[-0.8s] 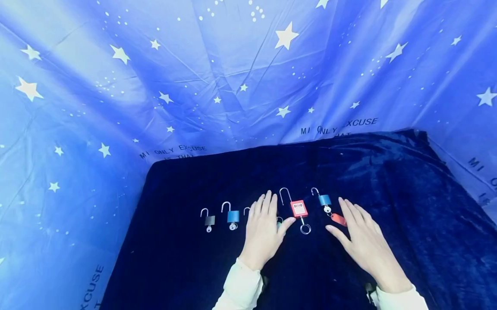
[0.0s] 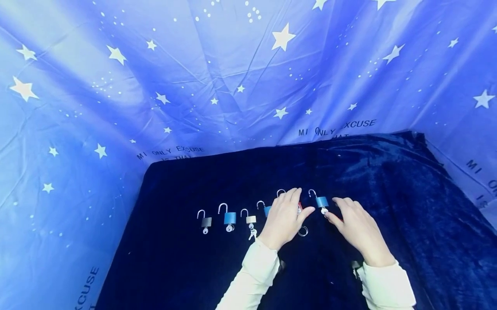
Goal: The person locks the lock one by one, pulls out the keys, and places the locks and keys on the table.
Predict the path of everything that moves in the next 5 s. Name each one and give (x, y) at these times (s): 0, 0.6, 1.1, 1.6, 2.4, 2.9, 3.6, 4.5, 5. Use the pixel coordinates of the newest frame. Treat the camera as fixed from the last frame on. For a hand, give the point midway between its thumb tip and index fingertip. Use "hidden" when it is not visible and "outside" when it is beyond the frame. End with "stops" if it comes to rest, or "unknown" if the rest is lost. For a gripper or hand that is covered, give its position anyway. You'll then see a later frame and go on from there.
blue padlock: (322, 201) (322, 201) (319, 201) (318, 201) (316, 199) (314, 199) stops
key with red tag: (325, 212) (325, 212) (325, 212) (325, 218) (317, 217) (315, 219) (307, 220) (312, 222) (315, 224)
left hand: (314, 198) (315, 192) (315, 197) (317, 195) (319, 188) (320, 188) (316, 184) (318, 186) (319, 187)
right hand: (337, 207) (332, 200) (328, 204) (329, 207) (324, 202) (321, 202) (316, 206) stops

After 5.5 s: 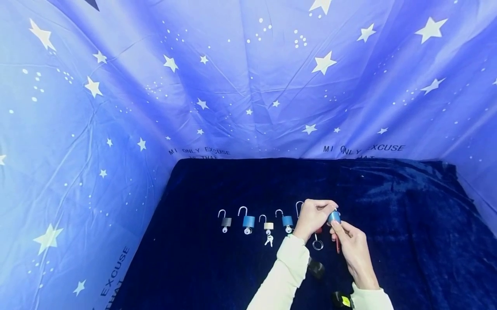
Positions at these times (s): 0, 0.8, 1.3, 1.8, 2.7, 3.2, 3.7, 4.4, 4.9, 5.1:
blue padlock: (335, 216) (344, 213) (346, 211) (345, 205) (349, 215) stops
key with red tag: (338, 241) (343, 238) (350, 237) (360, 249) (364, 267) (364, 269) (365, 268) hidden hidden hidden
left hand: (344, 206) (349, 207) (351, 207) (350, 200) (355, 211) (352, 208) (334, 201) (317, 211) (317, 219) (318, 219)
right hand: (339, 222) (347, 222) (354, 226) (363, 241) (369, 265) (373, 266) (363, 236) (336, 222) (328, 225) (326, 226)

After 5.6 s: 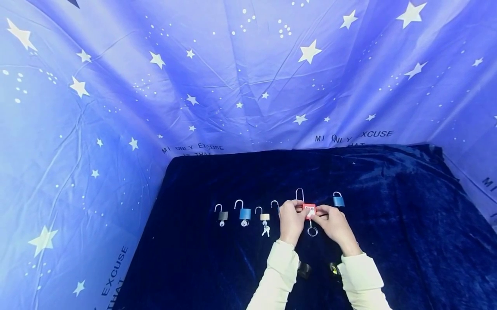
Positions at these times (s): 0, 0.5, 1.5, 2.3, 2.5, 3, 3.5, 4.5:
red padlock: (309, 210) (311, 206) (310, 206) (308, 205) (309, 205) (310, 204) (311, 201) (313, 200)
silver key with ring: (311, 228) (312, 221) (312, 221) (310, 221) (310, 221) (313, 219) (312, 215) (314, 215)
left hand: (314, 206) (314, 201) (312, 189) (317, 188) (318, 188) (319, 191) (317, 187) (319, 186)

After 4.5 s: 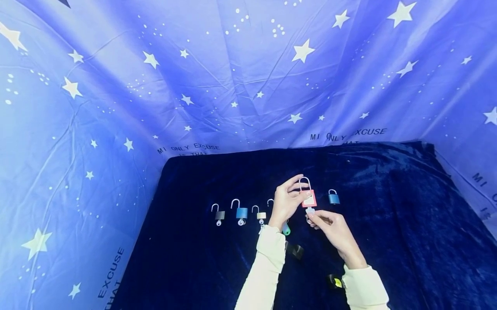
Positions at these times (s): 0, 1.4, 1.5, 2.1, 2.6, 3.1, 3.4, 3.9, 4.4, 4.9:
silver key with ring: (310, 213) (319, 218) (318, 218) (316, 236) (316, 243) (318, 248) stops
left hand: (315, 184) (323, 187) (319, 183) (312, 179) (317, 188) (320, 189) (316, 190) (308, 186) (287, 188) (280, 198)
right hand: (315, 215) (324, 221) (323, 224) (323, 244) (330, 252) (330, 252) (329, 251) (325, 239) (311, 222) (299, 216)

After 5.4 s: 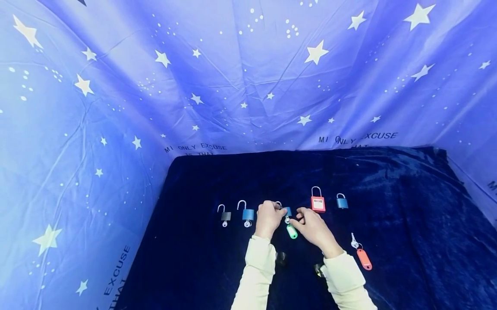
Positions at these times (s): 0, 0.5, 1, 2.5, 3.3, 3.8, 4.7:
left hand: (291, 210) (291, 212) (293, 207) (293, 197) (293, 193) stops

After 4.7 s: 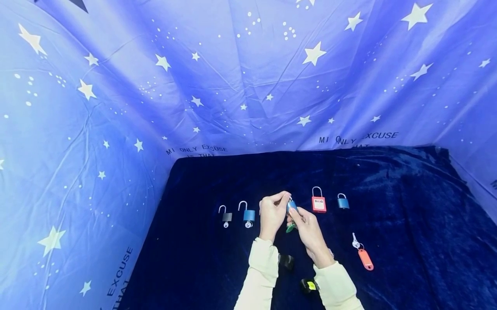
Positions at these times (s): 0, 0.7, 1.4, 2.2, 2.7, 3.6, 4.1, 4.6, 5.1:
blue padlock: (291, 205) (292, 206) (292, 203) (291, 203) (292, 201) (287, 195) (289, 196) (292, 198) (293, 199)
key with green tag: (290, 226) (293, 229) (296, 228) (297, 227) (298, 228) (303, 236) (299, 245) (299, 251) (301, 253)
right hand: (295, 212) (295, 213) (296, 214) (296, 217) (298, 216) (302, 227) (299, 240) (301, 249) (303, 250)

